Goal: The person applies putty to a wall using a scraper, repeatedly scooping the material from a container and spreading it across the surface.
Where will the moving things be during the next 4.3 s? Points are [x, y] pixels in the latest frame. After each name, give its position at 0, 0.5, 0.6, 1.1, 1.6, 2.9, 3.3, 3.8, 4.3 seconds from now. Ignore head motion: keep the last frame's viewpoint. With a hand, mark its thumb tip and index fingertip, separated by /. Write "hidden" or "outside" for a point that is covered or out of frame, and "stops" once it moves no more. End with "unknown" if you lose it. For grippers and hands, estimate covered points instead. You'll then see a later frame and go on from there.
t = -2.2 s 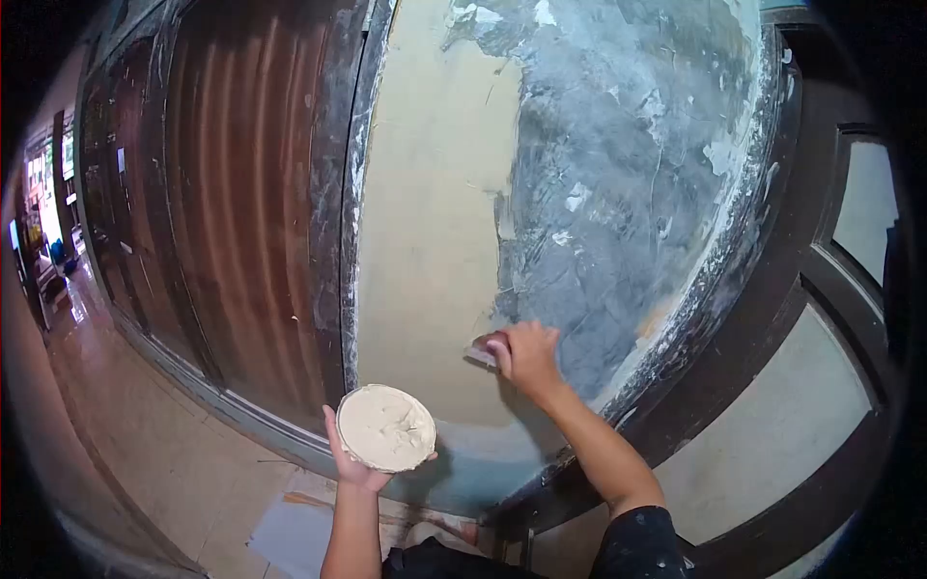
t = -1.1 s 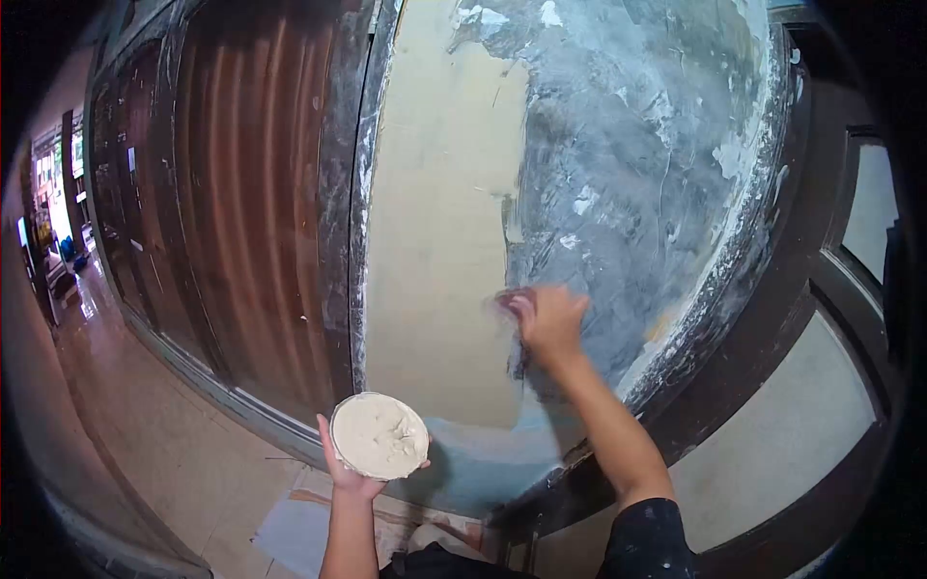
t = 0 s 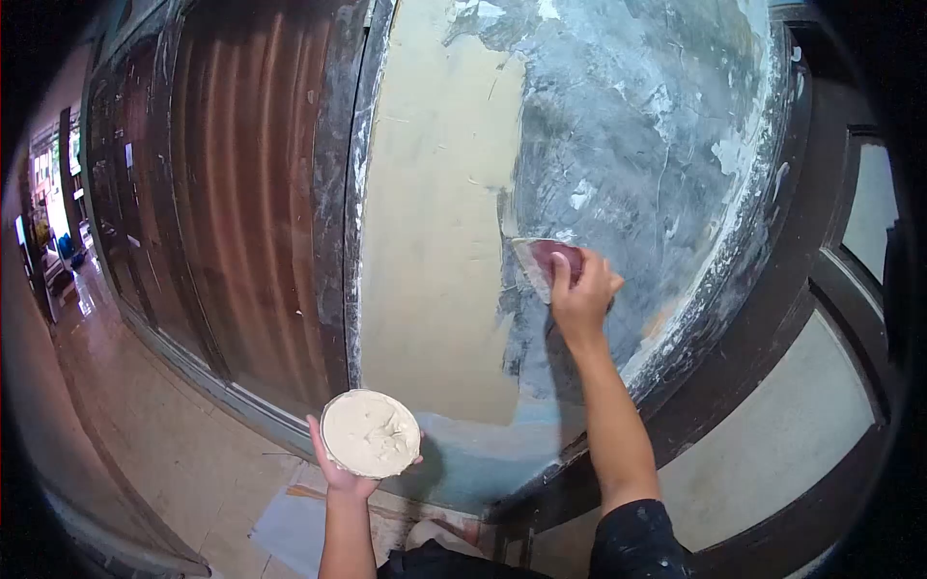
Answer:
round container of putty: [371, 434] [374, 437] [377, 435] [406, 423] [423, 426] [411, 411] [401, 409] [388, 418] [379, 424]
red putty scraper: [546, 265] [554, 253] [541, 272] [499, 379] [503, 391] [525, 318] [517, 311] [504, 340] [500, 347]
left hand: [304, 418]/[367, 395] [304, 419]/[373, 396] [306, 415]/[378, 392] [330, 389]/[413, 371] [350, 387]/[434, 376] [341, 379]/[419, 366] [333, 381]/[408, 368] [319, 392]/[391, 375] [307, 400]/[383, 379]
right hand: [543, 265]/[558, 259] [554, 255]/[569, 250] [556, 269]/[563, 265] [503, 428]/[492, 416] [506, 442]/[490, 430] [519, 315]/[537, 297] [512, 306]/[531, 294] [501, 336]/[519, 320] [493, 342]/[508, 329]

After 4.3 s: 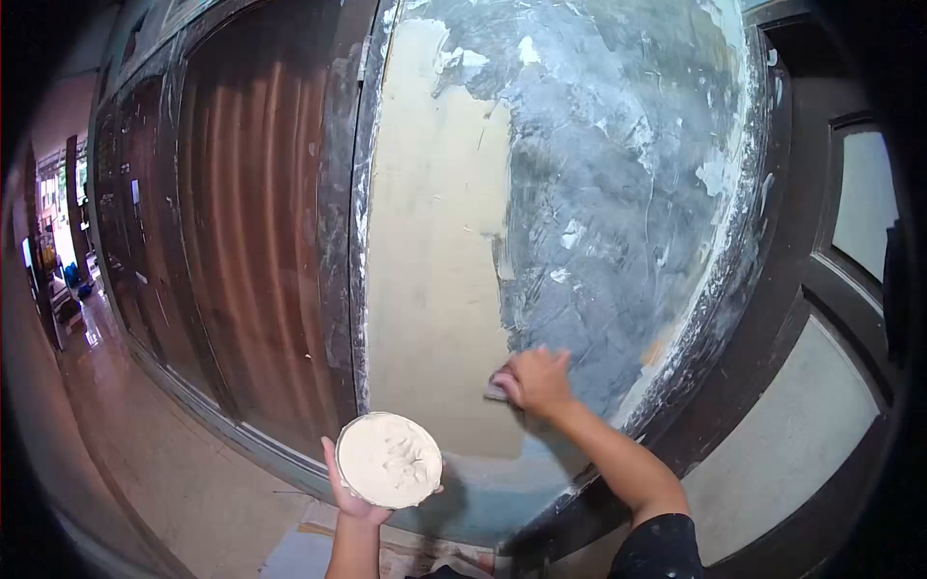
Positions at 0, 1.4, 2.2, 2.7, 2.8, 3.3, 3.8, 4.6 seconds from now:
round container of putty: [388, 460] [406, 457] [436, 443] [411, 415] [410, 414] [418, 415] [428, 406] [405, 403]
red putty scraper: [503, 384] [505, 380] [508, 359] [497, 354] [493, 356] [483, 358] [494, 340] [515, 268]
left hand: [318, 438]/[391, 419] [333, 439]/[408, 415] [351, 419]/[433, 394] [329, 375]/[427, 361] [327, 374]/[429, 360] [344, 371]/[428, 366] [352, 368]/[445, 361] [330, 371]/[416, 359]
right hand: [496, 379]/[510, 366] [497, 381]/[507, 367] [536, 367]/[523, 355] [513, 400]/[492, 386] [509, 402]/[486, 387] [499, 402]/[480, 385] [527, 350]/[512, 338] [508, 266]/[527, 242]

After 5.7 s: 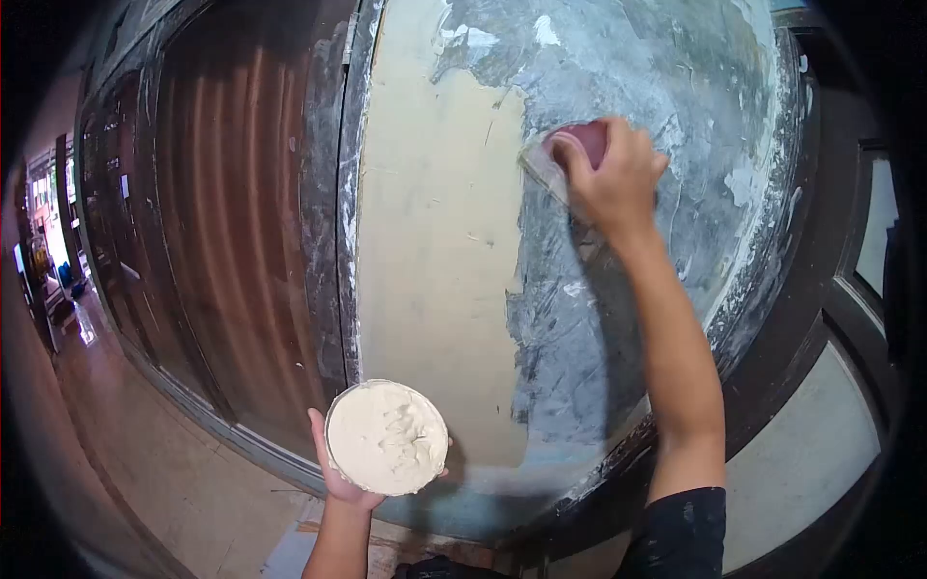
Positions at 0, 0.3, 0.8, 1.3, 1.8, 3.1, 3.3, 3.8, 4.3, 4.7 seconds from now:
round container of putty: [387, 437] [377, 442] [384, 443] [382, 449] [377, 451] [364, 460] [371, 455] [411, 469] [402, 438] [418, 435]
red putty scraper: [566, 159] [501, 299] [506, 268] [542, 180] [568, 166] [527, 164] [537, 182] [498, 375] [499, 362] [511, 364]
left hand: [305, 410]/[395, 389] [296, 416]/[383, 393] [301, 414]/[391, 393] [300, 418]/[389, 399] [298, 422]/[380, 401] [280, 435]/[365, 408] [287, 427]/[377, 402] [325, 420]/[434, 411] [313, 396]/[419, 381] [333, 387]/[442, 379]
right hand: [547, 159]/[581, 144] [493, 302]/[511, 279] [499, 267]/[519, 242] [532, 175]/[565, 163] [542, 167]/[574, 155] [512, 160]/[546, 151] [525, 150]/[564, 145] [477, 355]/[499, 330] [509, 411]/[493, 400] [523, 415]/[504, 403]

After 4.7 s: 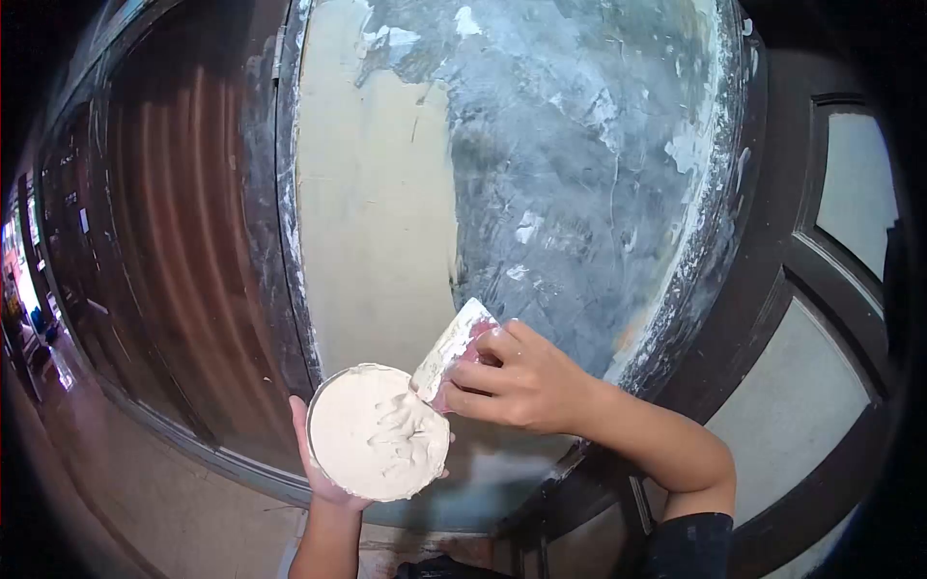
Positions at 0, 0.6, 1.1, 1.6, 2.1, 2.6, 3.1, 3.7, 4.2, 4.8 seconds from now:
round container of putty: [378, 433] [397, 437] [411, 443] [403, 444] [378, 447] [361, 448] [353, 448] [350, 451] [339, 453] [319, 460]
red putty scraper: [455, 353] [459, 352] [458, 359] [453, 355] [478, 306] [468, 292] [472, 231] [491, 207] [486, 208] [453, 330]
left hand: [291, 395]/[394, 376] [307, 398]/[394, 375] [325, 399]/[407, 380] [325, 405]/[408, 388] [294, 415]/[386, 395] [279, 418]/[368, 394] [274, 422]/[360, 397] [269, 425]/[353, 397] [256, 429]/[342, 400] [239, 441]/[317, 407]
right hand: [474, 402]/[452, 392] [471, 402]/[463, 391] [468, 410]/[457, 399] [474, 403]/[463, 392] [475, 305]/[487, 283] [466, 290]/[481, 265] [464, 229]/[489, 211] [481, 196]/[508, 175] [475, 198]/[502, 174] [445, 331]/[461, 308]

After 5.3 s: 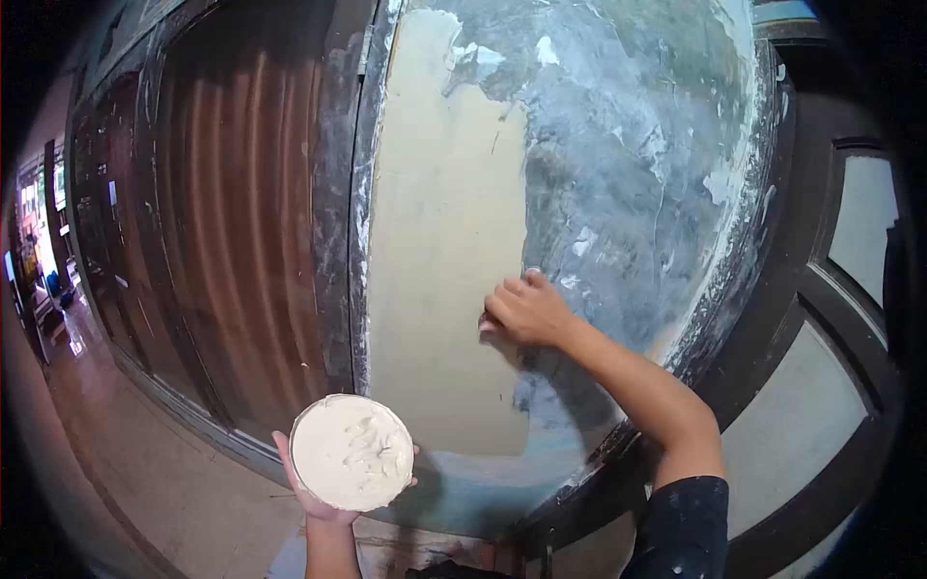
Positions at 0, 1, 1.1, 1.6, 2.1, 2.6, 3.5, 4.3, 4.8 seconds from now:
round container of putty: [352, 453] [352, 458] [356, 454] [402, 459] [399, 451] [415, 430] [439, 447] [459, 465] [422, 475]
red putty scraper: [490, 323] [474, 275] [487, 208] [458, 408] [468, 409] [502, 424] [514, 427] [515, 426] [555, 387]
left hand: [273, 431]/[350, 401] [271, 430]/[356, 404] [274, 430]/[359, 402] [327, 421]/[421, 407] [333, 418]/[412, 410] [353, 394]/[429, 390] [381, 399]/[456, 404] [409, 417]/[471, 419] [362, 451]/[421, 439]
right hand: [483, 324]/[498, 305] [464, 276]/[484, 257] [477, 202]/[506, 188] [429, 388]/[440, 388] [487, 415]/[482, 402] [524, 450]/[498, 437] [522, 457]/[499, 446] [524, 453]/[505, 440] [568, 390]/[570, 383]

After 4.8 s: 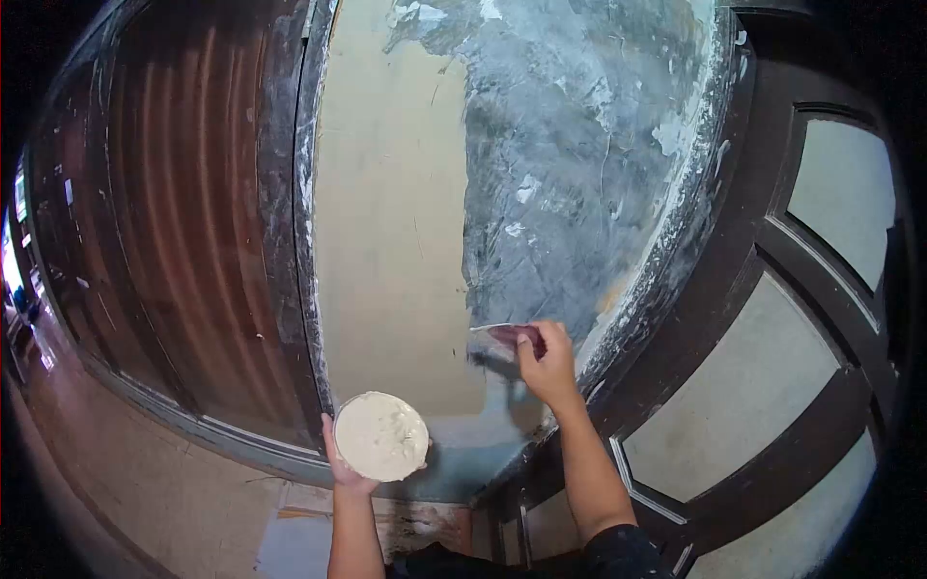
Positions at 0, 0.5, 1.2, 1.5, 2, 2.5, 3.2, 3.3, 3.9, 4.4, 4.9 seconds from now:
round container of putty: [381, 436] [381, 464] [363, 451] [351, 456] [341, 457] [336, 460] [374, 449] [379, 451] [386, 457] [364, 454] [350, 446]
red putty scraper: [507, 337] [473, 346] [476, 314] [468, 373] [465, 365] [474, 321] [432, 408] [432, 410] [424, 416] [485, 371] [477, 368]
left hand: [320, 415]/[377, 398] [317, 458]/[364, 427] [303, 441]/[358, 414] [291, 444]/[342, 419] [279, 443]/[333, 420] [274, 447]/[333, 422] [303, 430]/[373, 406] [308, 429]/[379, 407] [315, 429]/[384, 412] [297, 431]/[369, 412] [283, 426]/[352, 406]
right hand: [520, 339]/[522, 332] [479, 341]/[486, 336] [482, 319]/[488, 313] [473, 371]/[479, 364] [470, 363]/[478, 355] [477, 321]/[486, 312] [452, 443]/[430, 430] [452, 445]/[431, 432] [449, 447]/[429, 434] [500, 371]/[499, 364] [485, 369]/[490, 364]

